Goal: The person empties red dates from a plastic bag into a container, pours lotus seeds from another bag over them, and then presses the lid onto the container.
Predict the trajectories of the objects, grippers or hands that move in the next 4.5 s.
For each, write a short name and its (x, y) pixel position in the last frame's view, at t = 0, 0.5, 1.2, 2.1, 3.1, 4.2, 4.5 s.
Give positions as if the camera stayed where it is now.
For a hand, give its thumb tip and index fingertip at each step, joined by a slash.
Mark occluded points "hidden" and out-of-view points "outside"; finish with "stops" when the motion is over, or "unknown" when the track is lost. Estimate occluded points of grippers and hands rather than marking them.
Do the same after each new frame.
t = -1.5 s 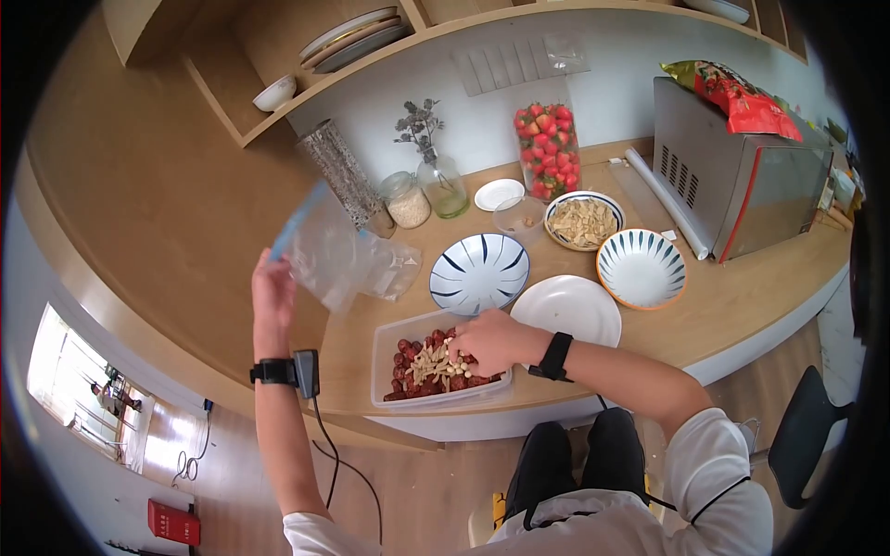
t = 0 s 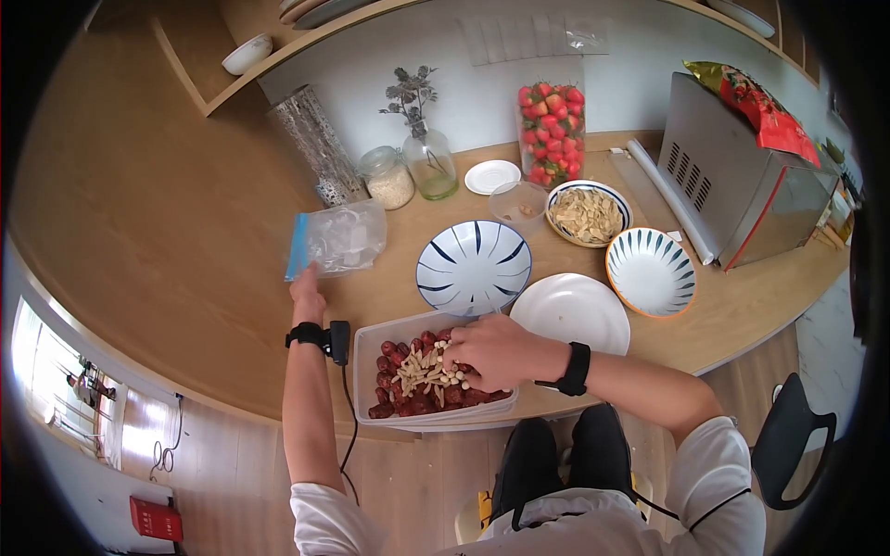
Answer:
clear plastic container of red dates: (432, 373) (432, 370) (404, 371) (359, 383) (382, 367) (359, 370) (357, 370)
translucent rectangular plastic lid: hidden hidden hidden (369, 419) (267, 456) (348, 372) (352, 368)
left hand: (312, 261)/(308, 268) (301, 253)/(293, 259) (272, 337)/(271, 327) (417, 438)/(399, 437) (271, 510)/(251, 491) (417, 412)/(393, 391) (420, 399)/(400, 379)
right hand: (472, 376)/(457, 368) (472, 376)/(457, 368) (445, 380)/(430, 371) (415, 424)/(402, 417) (405, 416)/(399, 415) (384, 368)/(376, 330) (396, 357)/(381, 330)

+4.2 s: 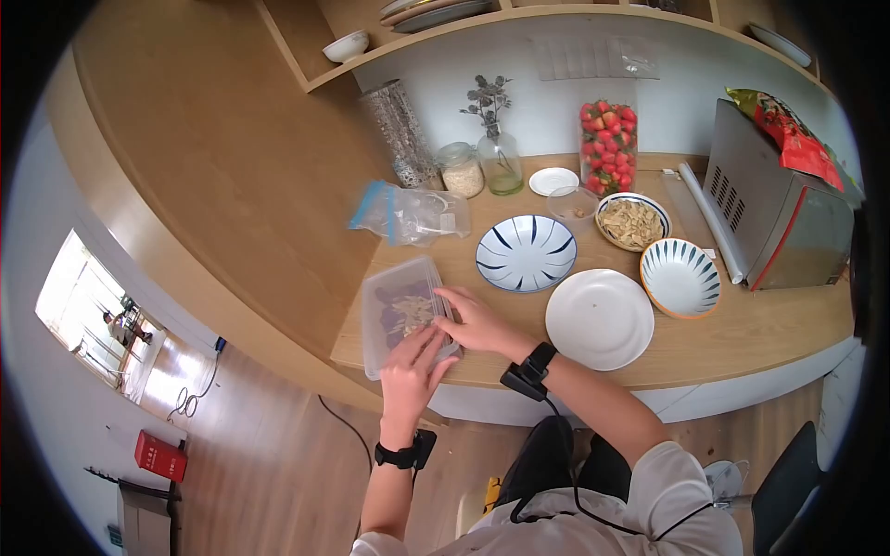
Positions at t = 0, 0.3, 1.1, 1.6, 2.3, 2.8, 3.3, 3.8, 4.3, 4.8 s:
clear plastic container of red dates: (413, 318) (412, 316) (384, 323) (379, 324) (375, 321) (375, 320) (379, 323) (379, 317) (370, 302) (373, 297)
translucent rectangular plastic lid: (405, 316) (408, 313) (377, 320) (372, 322) (370, 319) (370, 318) (373, 321) (374, 314) (363, 299) (365, 295)
left hand: (456, 360)/(440, 336) (461, 348)/(448, 326) (367, 325)/(359, 310) (386, 326)/(368, 304) (385, 325)/(368, 303) (403, 338)/(369, 300) (409, 347)/(375, 308) (407, 336)/(371, 301) (397, 313)/(364, 286) (394, 307)/(362, 282)
right hand: (436, 319)/(435, 288) (447, 312)/(439, 289) (393, 298)/(391, 269) (383, 298)/(380, 271) (376, 297)/(373, 269) (373, 296)/(370, 272) (378, 293)/(372, 282) (374, 291)/(367, 277) (389, 293)/(390, 277) (549, 304)/(534, 286)

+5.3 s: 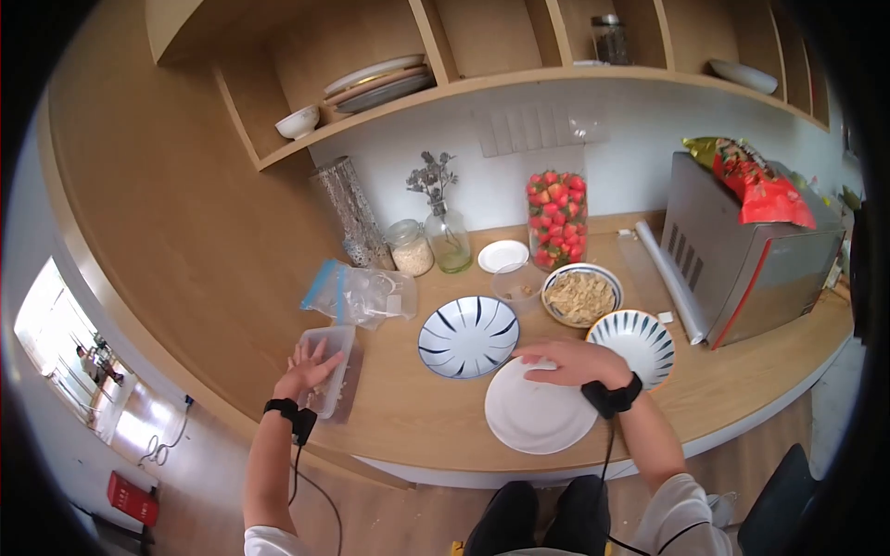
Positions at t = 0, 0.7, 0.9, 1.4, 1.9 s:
left hand: (344, 354)/(321, 334) (318, 313)/(317, 308) (363, 282)/(369, 268) (511, 326)/(515, 317) (511, 346)/(509, 338)
right hand: (531, 377)/(517, 355) (540, 373)/(525, 354) (544, 370)/(531, 349) (554, 368)/(542, 349) (564, 357)/(577, 344)

